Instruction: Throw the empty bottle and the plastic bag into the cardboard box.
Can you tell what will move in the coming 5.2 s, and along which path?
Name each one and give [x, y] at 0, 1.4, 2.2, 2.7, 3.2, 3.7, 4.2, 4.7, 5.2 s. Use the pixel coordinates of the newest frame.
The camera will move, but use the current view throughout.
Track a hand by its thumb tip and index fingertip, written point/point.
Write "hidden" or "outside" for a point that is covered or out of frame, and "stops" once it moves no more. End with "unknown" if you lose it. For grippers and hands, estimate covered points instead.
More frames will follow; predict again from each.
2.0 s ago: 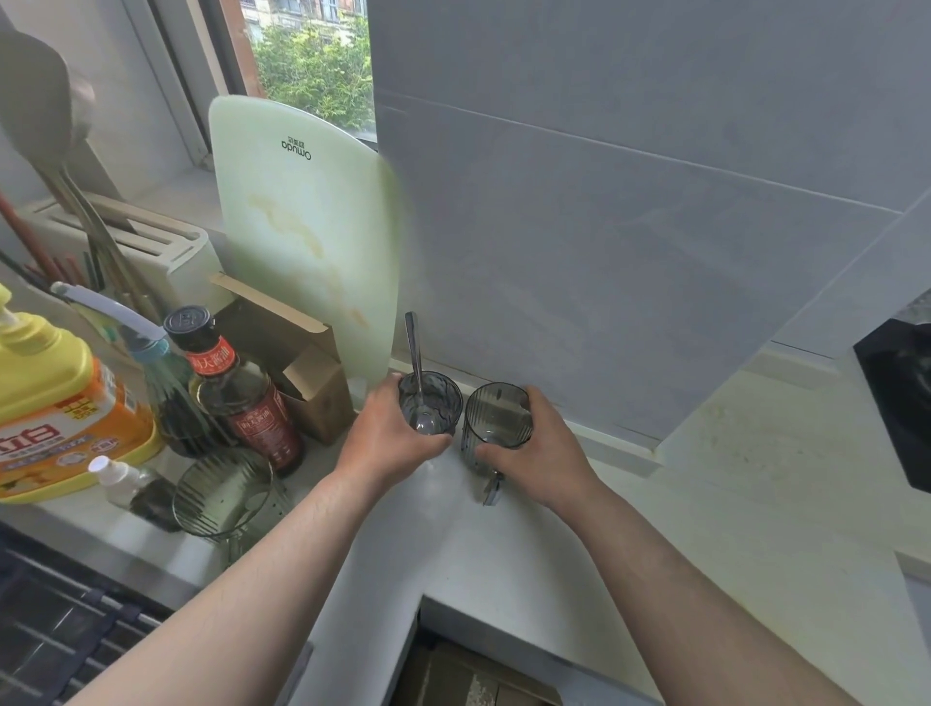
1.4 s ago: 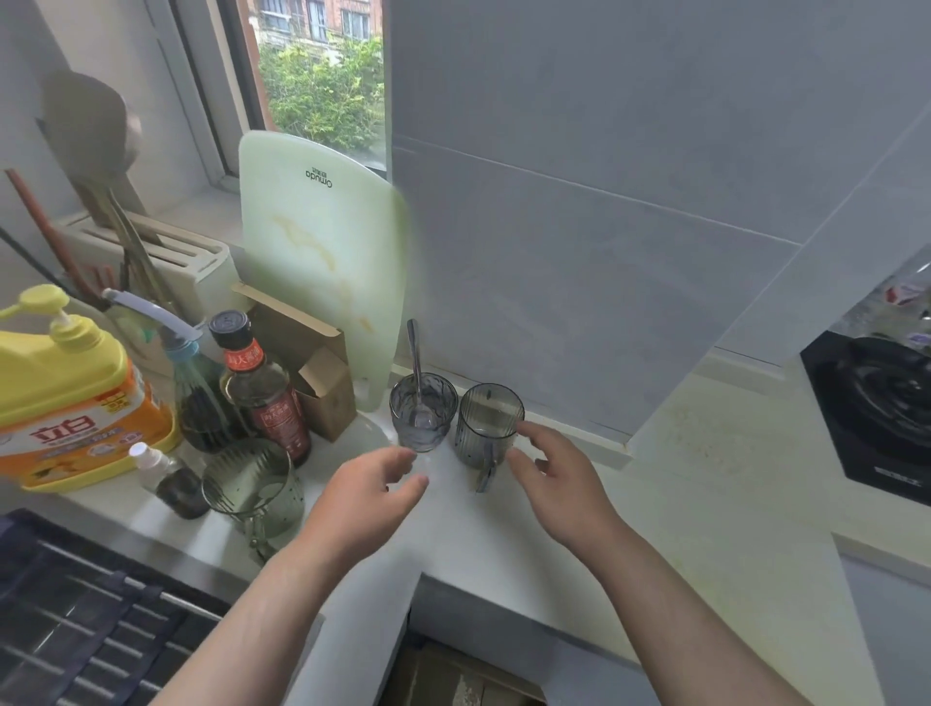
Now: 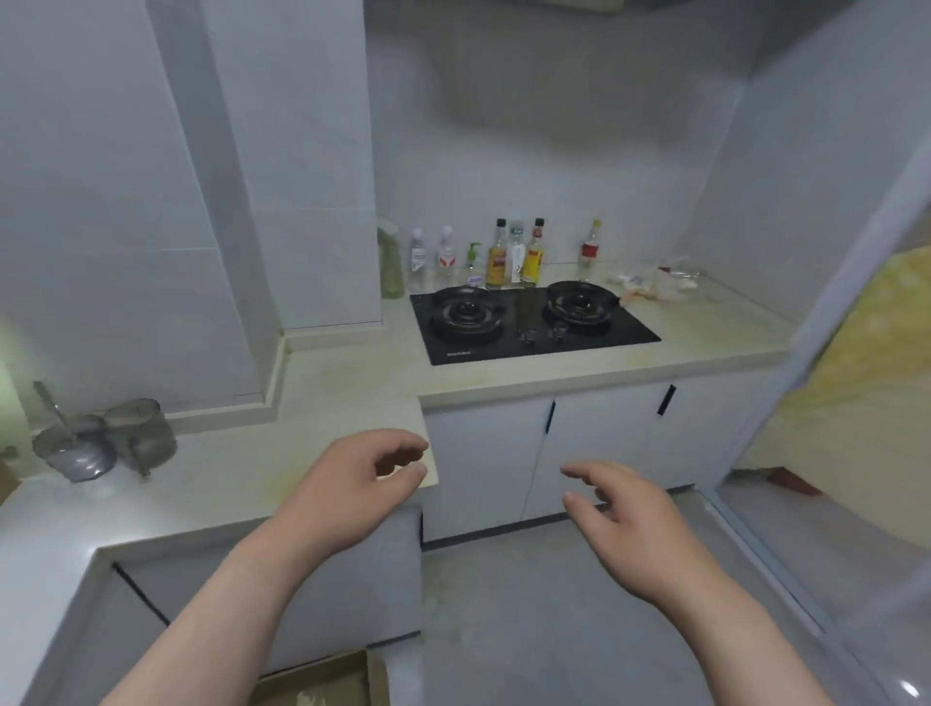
left hand: [418, 465]/[431, 452] [609, 319]/[616, 312] [718, 296]/[721, 293] [731, 277]/[740, 270] [682, 257]/[686, 250] [663, 257]/[666, 254] [640, 246]/[632, 244] [603, 248]/[575, 243] [603, 247]/[589, 241]
right hand: [567, 491]/[556, 463] [733, 357]/[728, 347] [824, 316]/[814, 310] [820, 295]/[811, 288] [754, 260]/[747, 256] [725, 261]/[719, 256] [688, 251]/[681, 247] [652, 261]/[646, 256] [647, 283]/[641, 269]

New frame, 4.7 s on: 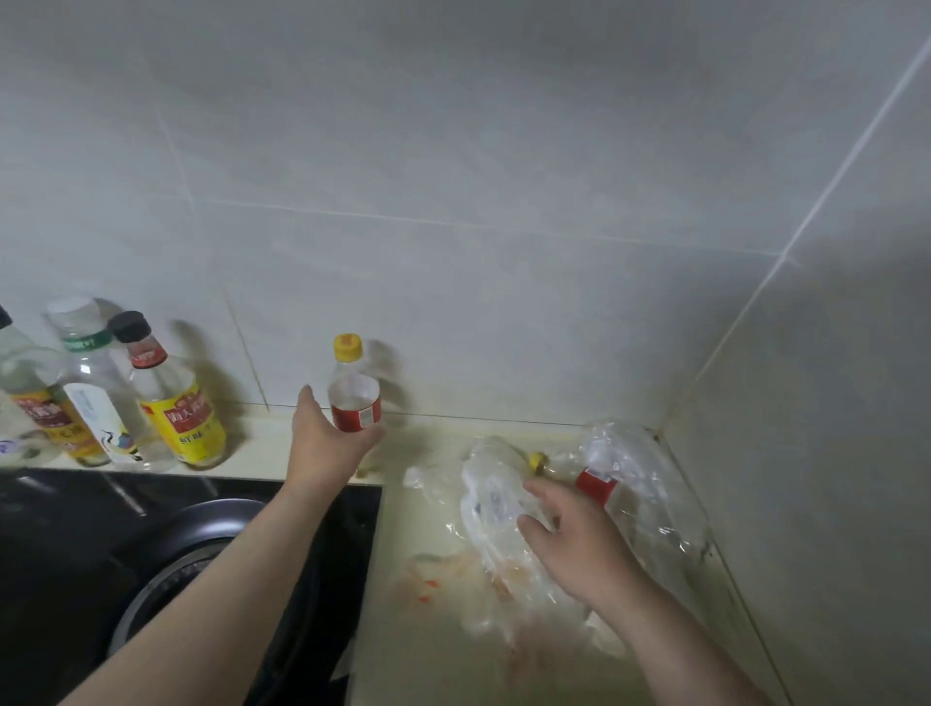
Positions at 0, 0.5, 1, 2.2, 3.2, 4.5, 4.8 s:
empty red-label bottle with yellow cap: [355, 405] [363, 398] [370, 478] [27, 687] hidden hidden hidden
stained plastic bag with black print: [496, 524] [495, 525] [499, 531] [369, 604] outside hidden hidden
left hand: [387, 424]/[314, 385] [396, 414]/[357, 387] [422, 507]/[371, 458] outside unknown
right hand: [518, 516]/[520, 478] [492, 573]/[525, 486] [549, 538]/[529, 510] [406, 603]/[383, 583] unknown

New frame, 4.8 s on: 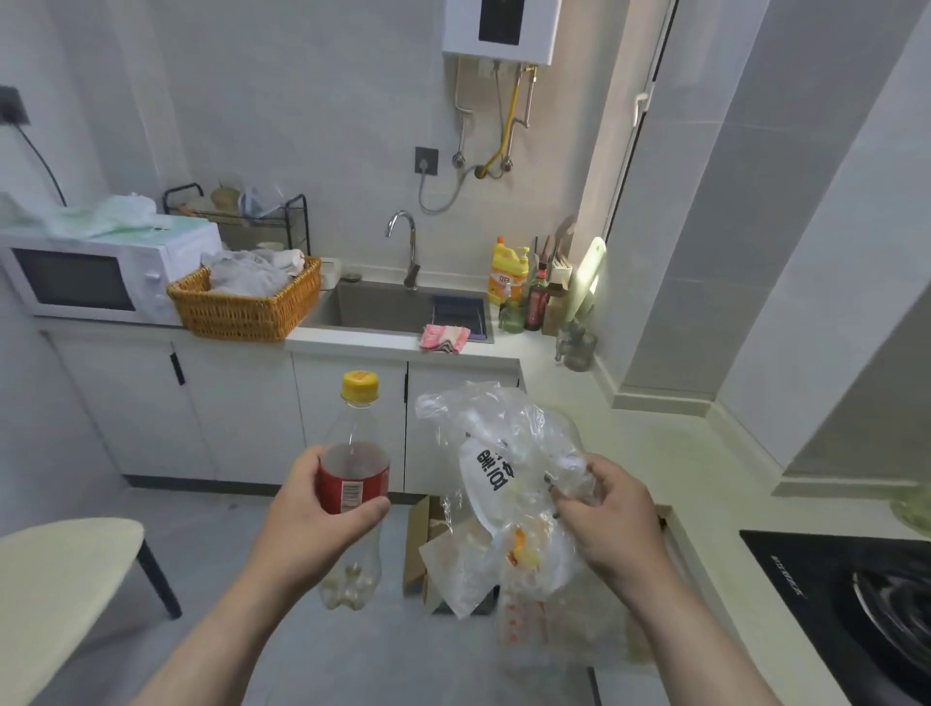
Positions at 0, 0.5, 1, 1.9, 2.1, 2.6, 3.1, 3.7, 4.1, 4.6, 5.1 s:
empty red-label bottle with yellow cap: [354, 488] [361, 406] [392, 360] [394, 388] [411, 421] [429, 492] [442, 532] stops
stained plastic bag with black print: [505, 502] [463, 405] [463, 361] [436, 389] [442, 425] [452, 500] [460, 534] [461, 529] [455, 511] stops
left hand: [386, 504]/[358, 461] [383, 418]/[363, 392] [411, 371]/[395, 352] [401, 400]/[400, 386] [419, 429]/[414, 420] [435, 499]/[429, 490] [450, 530]/[442, 532] [450, 539]/[439, 534] [445, 520]/[450, 517] [414, 454]/[416, 448] [395, 394]/[400, 388]
right hand: [547, 494]/[544, 468] [491, 403]/[491, 388] [483, 364]/[480, 349] [454, 398]/[454, 391] [459, 436]/[459, 426] [465, 511]/[464, 501] [468, 545]/[469, 540] [468, 539]/[471, 531] [464, 516]/[465, 513] [447, 459]/[451, 453] [436, 403]/[441, 395]

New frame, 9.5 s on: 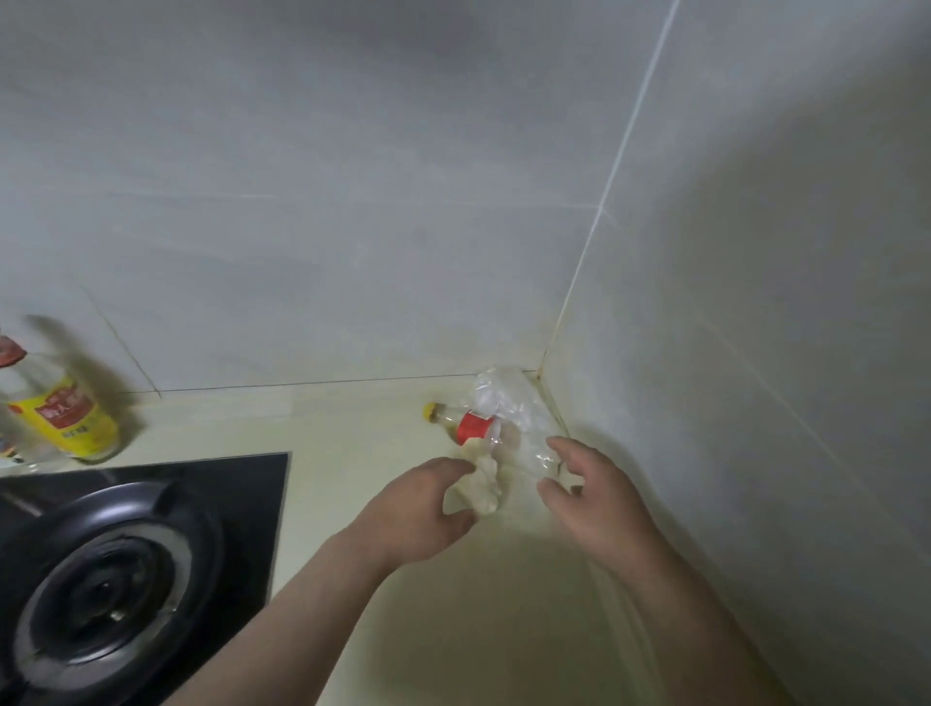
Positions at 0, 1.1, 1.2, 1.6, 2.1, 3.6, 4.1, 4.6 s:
red-label bottle bunched with a clear plastic bag: [499, 422] [491, 422] [489, 424] [485, 428] [485, 433] outside hidden hidden
crumpled white tissue: [480, 477] [480, 474] [478, 473] [460, 464] [405, 479] hidden hidden hidden
left hand: [474, 511]/[475, 463] [469, 475]/[484, 472] [462, 471]/[477, 462] [436, 470]/[446, 457] [398, 492]/[402, 478] unknown
right hand: [542, 478]/[543, 435] [486, 438]/[525, 422] [484, 438]/[520, 427] [485, 454]/[508, 435] [497, 475]/[517, 459] unknown

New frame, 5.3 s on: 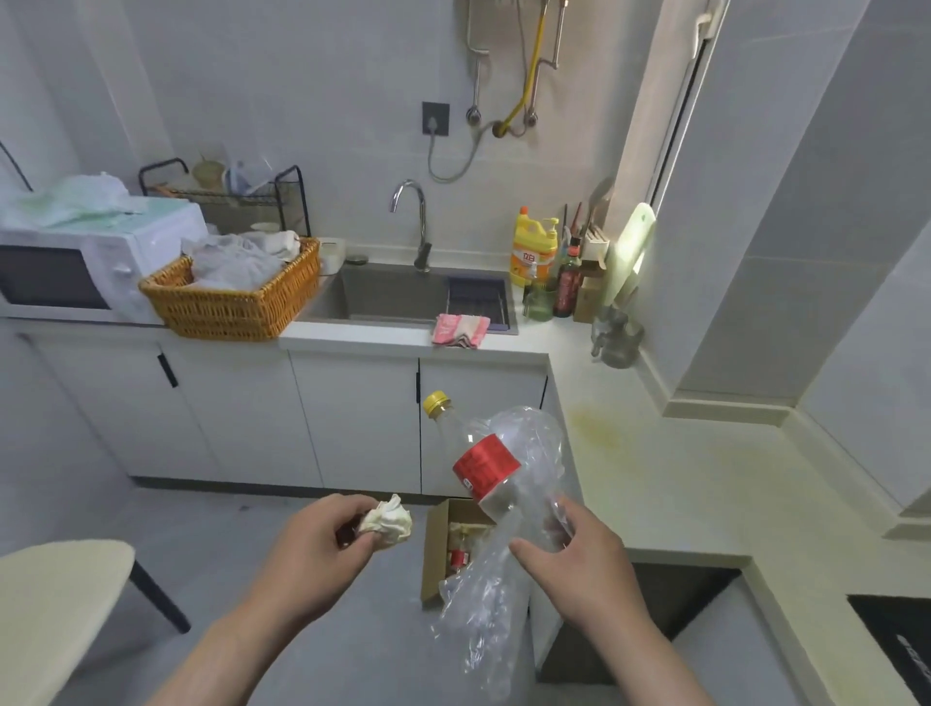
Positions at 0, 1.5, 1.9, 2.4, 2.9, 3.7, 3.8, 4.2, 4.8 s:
red-label bottle bunched with a clear plastic bag: [503, 483] [488, 482] [488, 525] [490, 552] stops
crumpled white tissue: [387, 521] [452, 486] [465, 530] [472, 556] [466, 540] hidden hidden hidden hidden
left hand: [375, 538]/[391, 524] [448, 491]/[453, 482] [462, 530]/[464, 526] [465, 555]/[467, 552] [470, 538]/[473, 536] [443, 405]/[449, 403] [439, 395]/[447, 393] [441, 356]/[451, 353] [522, 410]/[545, 402]
right hand: [509, 544]/[539, 511] [489, 501]/[495, 493] [486, 537]/[495, 535] [484, 566]/[494, 565] [482, 545]/[498, 534] [468, 428]/[469, 423] [468, 414]/[470, 411] [484, 396]/[487, 390] [589, 512]/[608, 492]

